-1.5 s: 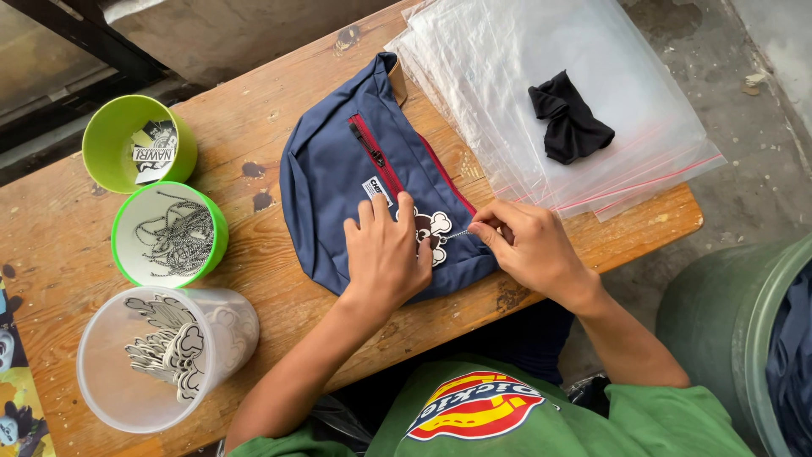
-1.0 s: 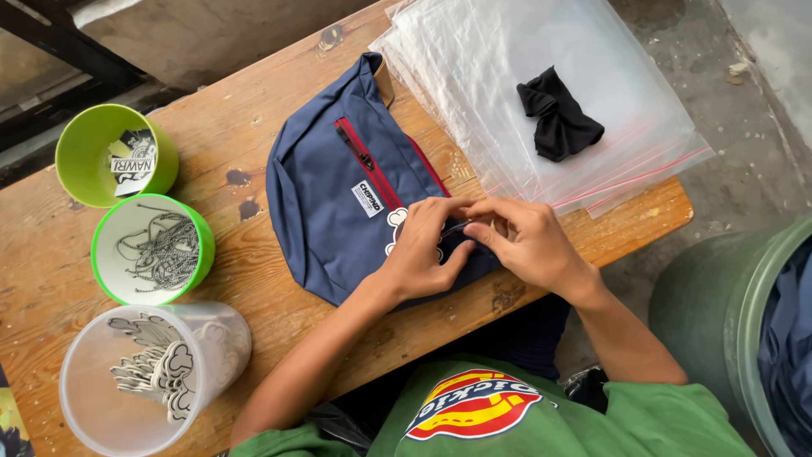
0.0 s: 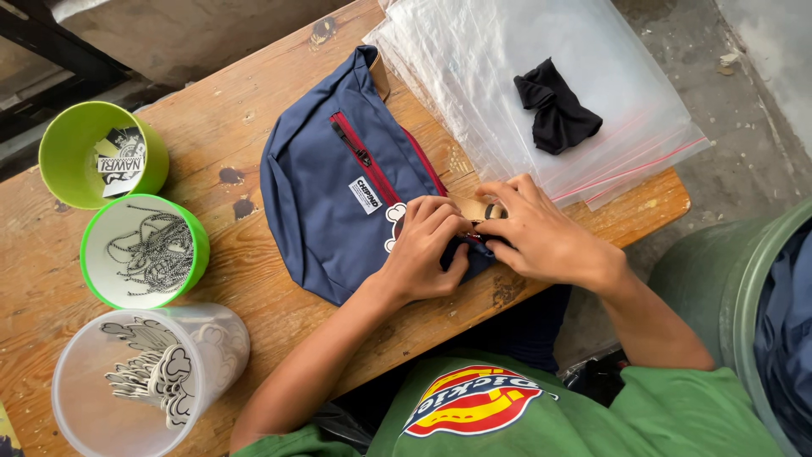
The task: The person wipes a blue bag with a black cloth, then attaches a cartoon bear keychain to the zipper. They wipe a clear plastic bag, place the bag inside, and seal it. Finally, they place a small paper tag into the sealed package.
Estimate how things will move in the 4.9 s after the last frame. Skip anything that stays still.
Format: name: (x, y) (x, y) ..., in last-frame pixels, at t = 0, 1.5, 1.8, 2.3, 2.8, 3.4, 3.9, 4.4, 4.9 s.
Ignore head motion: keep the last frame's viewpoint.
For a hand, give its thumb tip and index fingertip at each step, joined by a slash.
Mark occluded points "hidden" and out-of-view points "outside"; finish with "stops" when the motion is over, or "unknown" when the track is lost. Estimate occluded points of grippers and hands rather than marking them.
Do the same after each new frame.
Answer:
left hand: (462, 245)/(469, 234) (464, 233)/(468, 230) (469, 232)/(466, 231) (466, 237)/(466, 235) (477, 239)/(469, 232) (474, 231)/(468, 230) (473, 236)/(471, 224) (447, 254)/(455, 206) (447, 263)/(454, 210)
right hand: (490, 243)/(480, 235) (488, 226)/(495, 227) (488, 224)/(495, 227) (486, 225)/(492, 228) (473, 224)/(489, 229) (492, 241)/(493, 229) (482, 237)/(495, 238) (486, 225)/(503, 242) (456, 230)/(468, 237)

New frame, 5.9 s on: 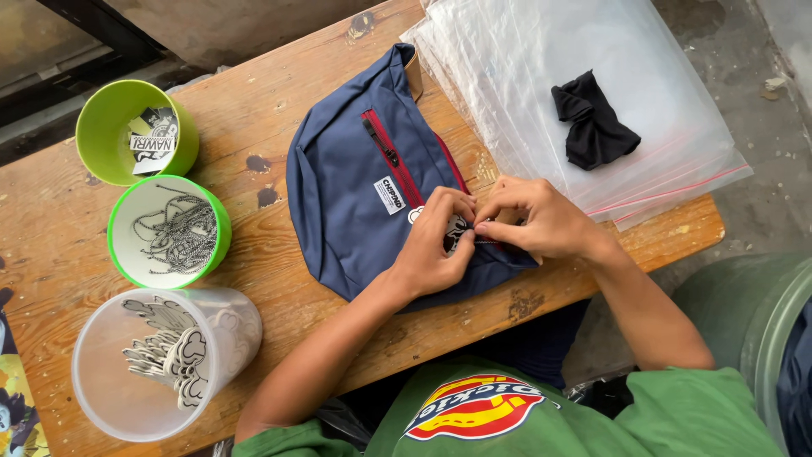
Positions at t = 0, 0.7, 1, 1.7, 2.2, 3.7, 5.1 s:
left hand: (468, 232)/(470, 221) (475, 226)/(473, 228) (479, 226)/(482, 224) (483, 229)/(476, 232) (484, 231)/(478, 235) (479, 226)/(489, 227) (474, 235)/(474, 235)
right hand: (480, 227)/(479, 229) (491, 226)/(486, 208) (492, 224)/(485, 217) (487, 230)/(482, 221) (487, 234)/(484, 228) (492, 224)/(494, 234) (483, 234)/(496, 244)

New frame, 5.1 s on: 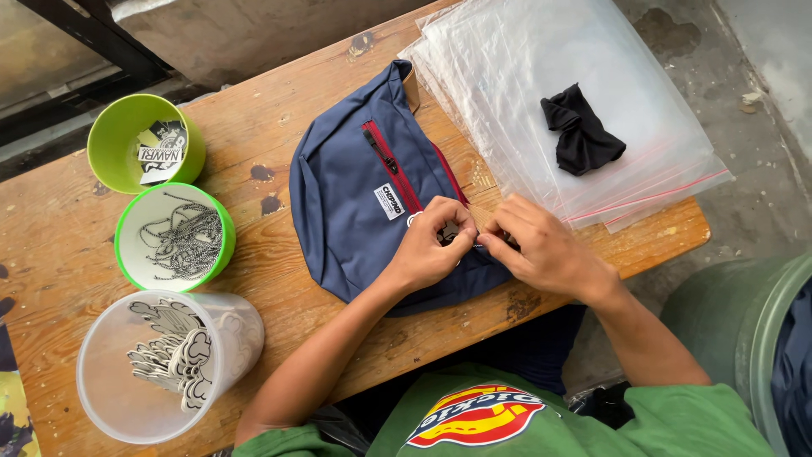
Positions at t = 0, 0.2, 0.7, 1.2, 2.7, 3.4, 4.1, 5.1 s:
blue waist bag with red zipper: (382, 194) (382, 194) (382, 194) (382, 194) (382, 194) (382, 194) (382, 194) (408, 221)
cartoon keychain tag with ball chain: (444, 234) (444, 232) (443, 235) (446, 233) (448, 238) (446, 238) (443, 253) (369, 286)
left hand: (471, 235)/(471, 235) (471, 234)/(471, 231) (477, 235)/(471, 236) (473, 233)/(470, 236) (474, 231)/(471, 235) (474, 232)/(471, 237) (456, 243)/(466, 243) (340, 332)/(321, 325)
right hand: (480, 233)/(492, 243) (480, 223)/(489, 238) (485, 219)/(489, 238) (484, 229)/(486, 232) (487, 234)/(489, 237) (484, 233)/(493, 240) (475, 192)/(482, 186) (475, 162)/(511, 162)

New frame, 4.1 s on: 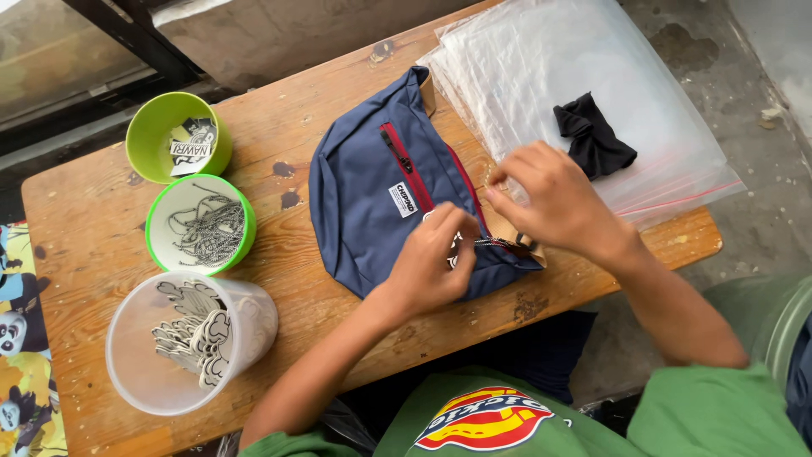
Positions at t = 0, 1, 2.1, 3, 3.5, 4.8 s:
blue waist bag with red zipper: (396, 194) (421, 215) outside outside stops
cartoon keychain tag with ball chain: (453, 246) (382, 275) outside outside outside hidden
black cloth: (594, 136) (594, 136) (594, 136) (578, 136) (625, 148) (408, 324)
clear plastic zip bag: (594, 112) (594, 112) (594, 112) (594, 112) (552, 138) (407, 210)
left hand: (467, 237)/(476, 236) (352, 316)/(334, 309) outside (588, 183)/(590, 168) (510, 201)/(510, 197) (370, 300)/(325, 229)
right hand: (487, 189)/(493, 183) (487, 161)/(522, 161) outside (597, 152)/(592, 141) (641, 146)/(636, 114) (419, 318)/(377, 312)

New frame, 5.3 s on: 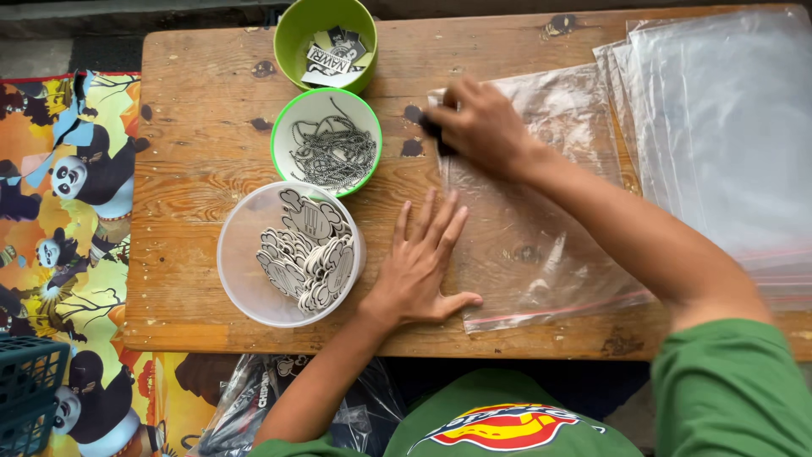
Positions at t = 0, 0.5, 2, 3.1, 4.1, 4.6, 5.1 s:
black cloth: (435, 129) (470, 229) (517, 213) (625, 290) (611, 281) (487, 292) (486, 282)
left hand: (486, 302)/(465, 209) (487, 298)/(454, 203) (487, 305)/(470, 210) (493, 309)/(477, 212) (530, 261)/(552, 213) (474, 270)/(483, 223) (481, 296)/(480, 216)
right hand: (428, 126)/(432, 118) (482, 242)/(466, 223) (524, 225)/(520, 208) (631, 306)/(634, 280) (615, 302)/(621, 282) (508, 308)/(496, 294) (502, 289)/(483, 274)

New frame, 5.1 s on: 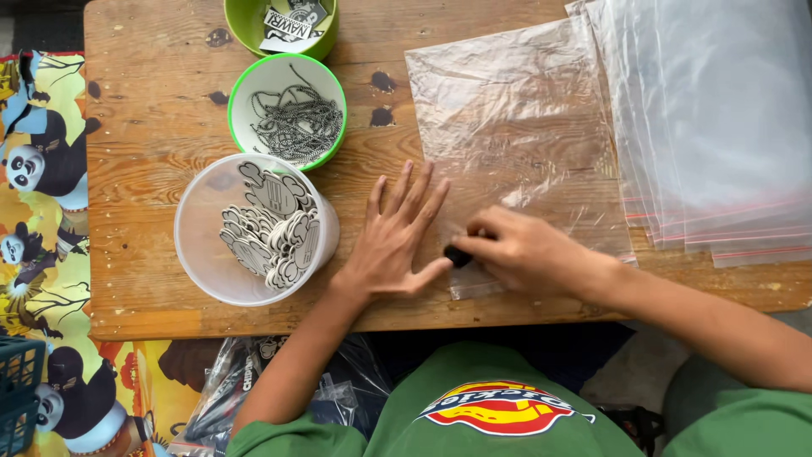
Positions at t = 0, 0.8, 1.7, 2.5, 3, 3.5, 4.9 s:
black cloth: (462, 251) (445, 159) (626, 103) (657, 139) (455, 190) (455, 253) (466, 134)
clear plastic zip bag: (518, 155) (518, 155) (506, 208) (519, 168) (512, 171) stops
left hand: (455, 265)/(450, 182) (456, 272)/(452, 189) (465, 247)/(467, 239) (427, 125)/(434, 130) (429, 209)/(433, 159) (434, 242)/(428, 158) (457, 279)/(433, 188)
right hand: (477, 256)/(457, 242) (449, 171)/(456, 170) (628, 92)/(623, 70) (676, 125)/(668, 106) (465, 200)/(450, 179) (474, 258)/(447, 241) (471, 162)/(474, 156)

